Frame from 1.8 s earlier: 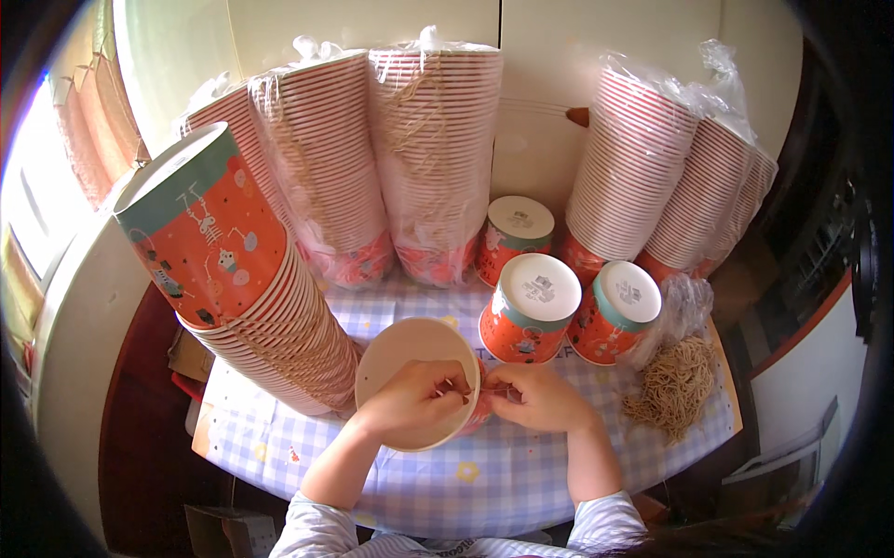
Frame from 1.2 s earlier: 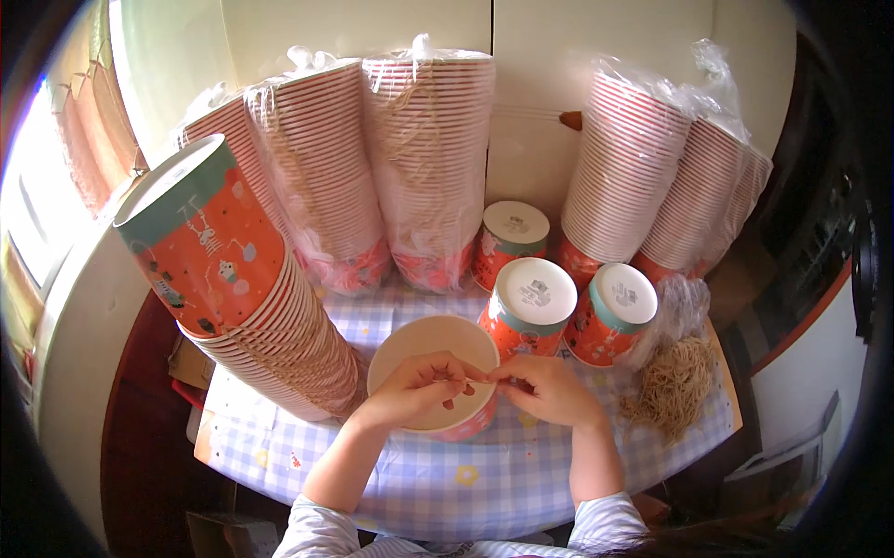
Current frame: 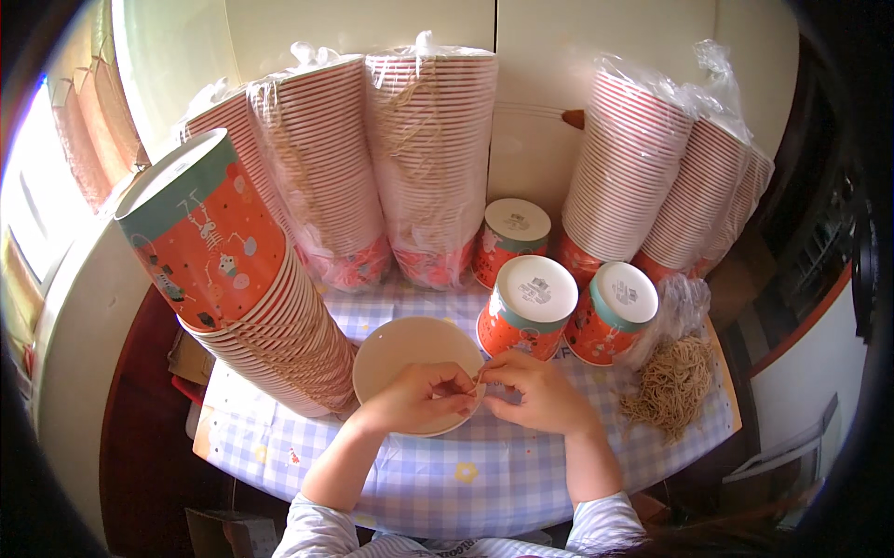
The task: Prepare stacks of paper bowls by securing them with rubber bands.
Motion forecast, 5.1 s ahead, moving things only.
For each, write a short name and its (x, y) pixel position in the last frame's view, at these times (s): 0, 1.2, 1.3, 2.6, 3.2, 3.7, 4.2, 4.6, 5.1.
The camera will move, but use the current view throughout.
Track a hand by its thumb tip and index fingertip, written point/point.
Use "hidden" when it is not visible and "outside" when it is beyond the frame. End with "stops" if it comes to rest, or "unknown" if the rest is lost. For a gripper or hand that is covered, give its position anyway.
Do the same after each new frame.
thin tan string: (478, 389) (465, 408) (464, 408) (464, 394) (476, 394) (474, 394) (471, 394) (475, 390) (470, 385)
left hand: (469, 404)/(470, 395) (462, 385)/(461, 381) (461, 386)/(460, 382) (455, 382)/(455, 363) (476, 406)/(456, 406) (465, 398)/(460, 394) (470, 396)/(468, 394) (474, 397)/(467, 391) (473, 396)/(466, 382)
right hand: (492, 394)/(484, 378) (475, 419)/(476, 411) (473, 422)/(473, 414) (470, 403)/(472, 387) (475, 395)/(478, 373) stops

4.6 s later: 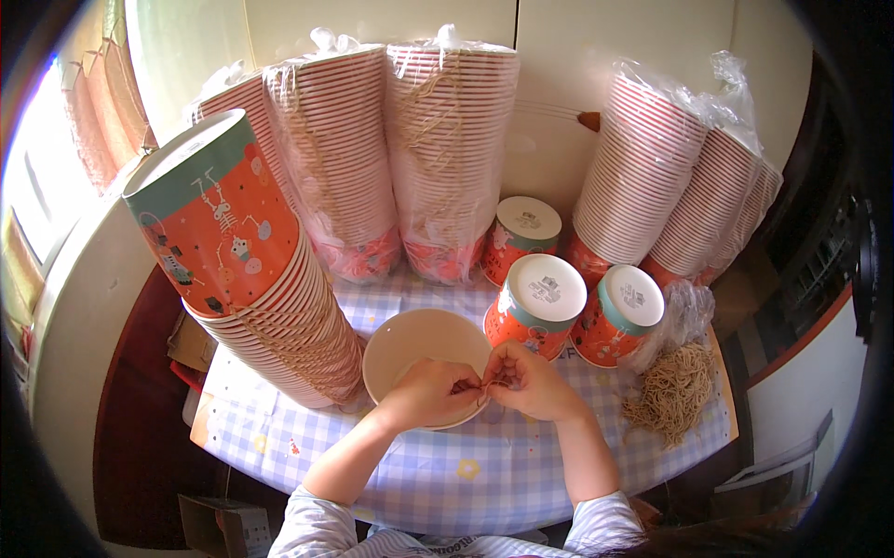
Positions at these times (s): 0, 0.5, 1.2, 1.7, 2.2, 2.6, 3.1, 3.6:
left hand: (482, 393)/(475, 387) (481, 392)/(475, 378) (478, 393)/(477, 368) (476, 392)/(475, 366) (485, 398)/(478, 395) (478, 387)/(477, 384) stops

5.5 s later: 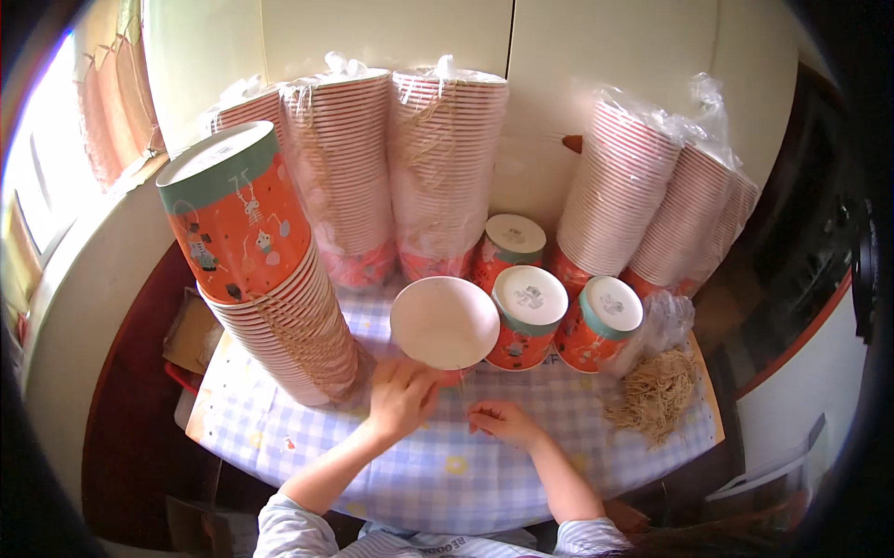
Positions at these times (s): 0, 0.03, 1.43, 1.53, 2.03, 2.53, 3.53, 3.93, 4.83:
orange paper bucket with white interior: (444, 332) (444, 332) (444, 332) (442, 332) (441, 329) (441, 330) (483, 368) stops
thin tan string: (462, 393) (462, 394) (462, 401) (464, 403) (470, 408) (471, 417) (450, 422) (436, 411) (438, 393)
left hand: (435, 384)/(438, 374) (437, 392)/(438, 382) (470, 437)/(472, 433) (471, 443)/(474, 438) (476, 453)/(477, 450) (456, 429)/(461, 435) (415, 426)/(417, 421) (410, 409)/(410, 405) (417, 381)/(422, 372)
right hand: (471, 416)/(465, 417) (468, 419)/(462, 419) (459, 393)/(460, 394) (458, 383)/(457, 388) (457, 372)/(457, 377) (473, 377)/(463, 384) (566, 338)/(557, 335) (589, 343)/(579, 331) (533, 406)/(545, 392)

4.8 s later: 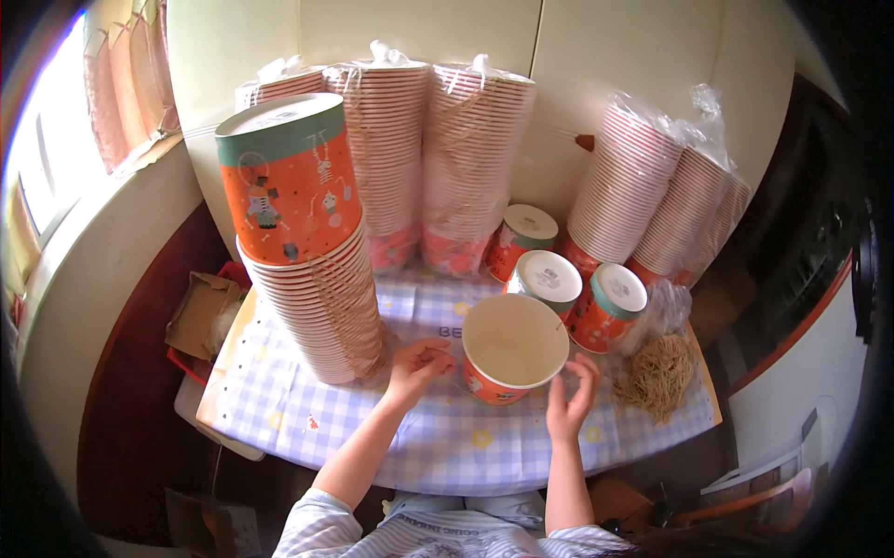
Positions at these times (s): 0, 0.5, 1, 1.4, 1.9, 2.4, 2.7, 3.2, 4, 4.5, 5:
orange paper bucket with white interior: (511, 349) (513, 341) (521, 343) (519, 345) (519, 344) (517, 348) (518, 346) (512, 352) (538, 397) (536, 418) (515, 412)
thin tan string: (464, 368) (462, 359) (473, 363) (475, 366) (478, 365) (478, 368) (479, 368) (468, 382) (509, 443) (482, 472) (472, 467)
left hand: (445, 356)/(448, 348) (456, 359)/(457, 357) (470, 369)/(467, 364) (471, 371)/(468, 367) (473, 372)/(471, 367) (475, 374)/(475, 368) (476, 375)/(477, 367) (475, 401)/(481, 405) (492, 471)/(514, 434) (479, 509)/(491, 499) (475, 495)/(485, 497)
right hand: (555, 378)/(567, 364) (476, 366)/(481, 353) (496, 377)/(496, 366) (495, 383)/(496, 375) (497, 384)/(498, 375) (489, 365)/(487, 356) (488, 363)/(488, 360) (515, 360)/(517, 357) (519, 429)/(521, 426) (518, 443)/(515, 428) (509, 460)/(509, 454)

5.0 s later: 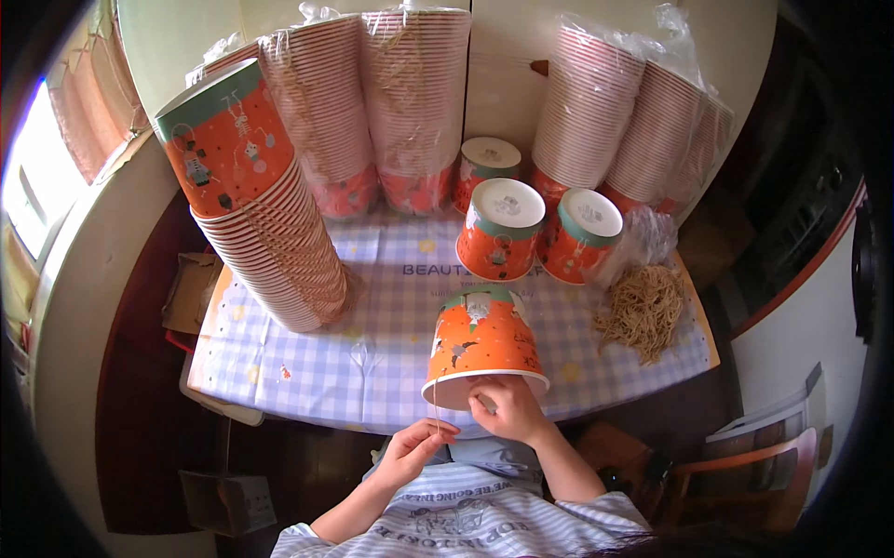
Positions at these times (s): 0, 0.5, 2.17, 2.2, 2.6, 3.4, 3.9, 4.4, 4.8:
orange paper bucket with white interior: (485, 349) (472, 348) (494, 389) (494, 388) (497, 391) (501, 384) (504, 376) stops
thin tan string: (436, 407) (434, 413) (467, 378) (467, 377) (468, 367) (494, 375) (484, 362) (457, 379) (464, 379)
left hand: (441, 438)/(453, 441) (438, 430)/(444, 424) (443, 400)/(438, 374) (446, 399)/(443, 381) (449, 380)/(452, 376) (464, 374)/(466, 384) (464, 382)/(475, 387) (449, 361)/(454, 351) (451, 378)/(453, 364)
right hand: (474, 400)/(474, 392) (464, 422)/(464, 417) (488, 371)/(491, 369) (489, 368)/(492, 367) (489, 360)/(492, 359) (466, 434)/(477, 422) (460, 395)/(463, 374) (464, 399)/(465, 396) (471, 389)/(473, 383)

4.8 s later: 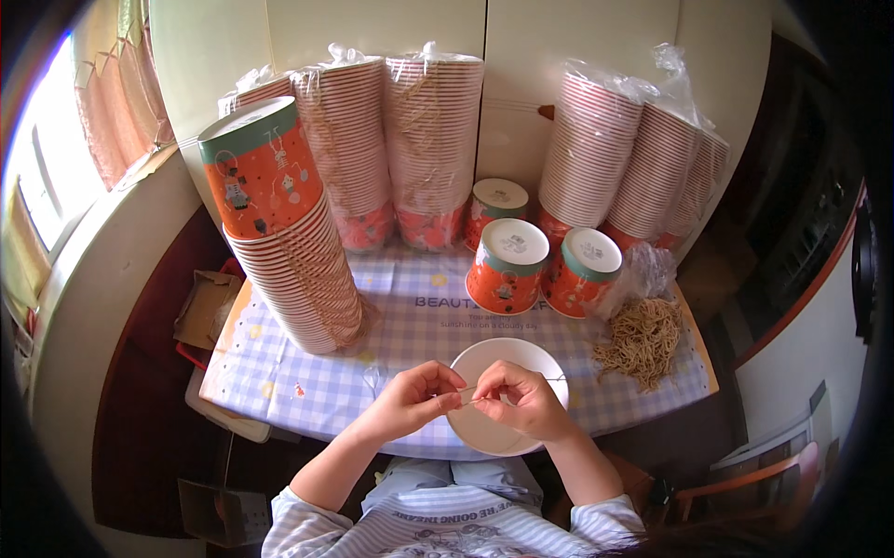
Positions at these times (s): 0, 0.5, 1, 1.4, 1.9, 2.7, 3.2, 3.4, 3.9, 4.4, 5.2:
thin tan string: (471, 398) (460, 394) (453, 396) (457, 398) (455, 395) (461, 395) (458, 397) (458, 397) (461, 397) (463, 395) (461, 388)
left hand: (459, 397)/(461, 385) (455, 392)/(457, 389) (446, 395)/(442, 391) (423, 388)/(428, 375) (443, 390)/(445, 382) (449, 394)/(446, 391) (454, 400)/(453, 394) (454, 403)/(451, 396) (455, 401)/(451, 395) (453, 405)/(451, 399) (454, 390)/(454, 385)
right hand: (477, 406)/(479, 401) (462, 398)/(460, 388) (461, 398)/(461, 390) (462, 395)/(462, 388) (461, 395)/(462, 386) (465, 399)/(466, 382) (457, 404)/(462, 387) (457, 402)/(462, 389) (464, 398)/(468, 392) (466, 395)/(470, 386) (463, 396)/(469, 384)

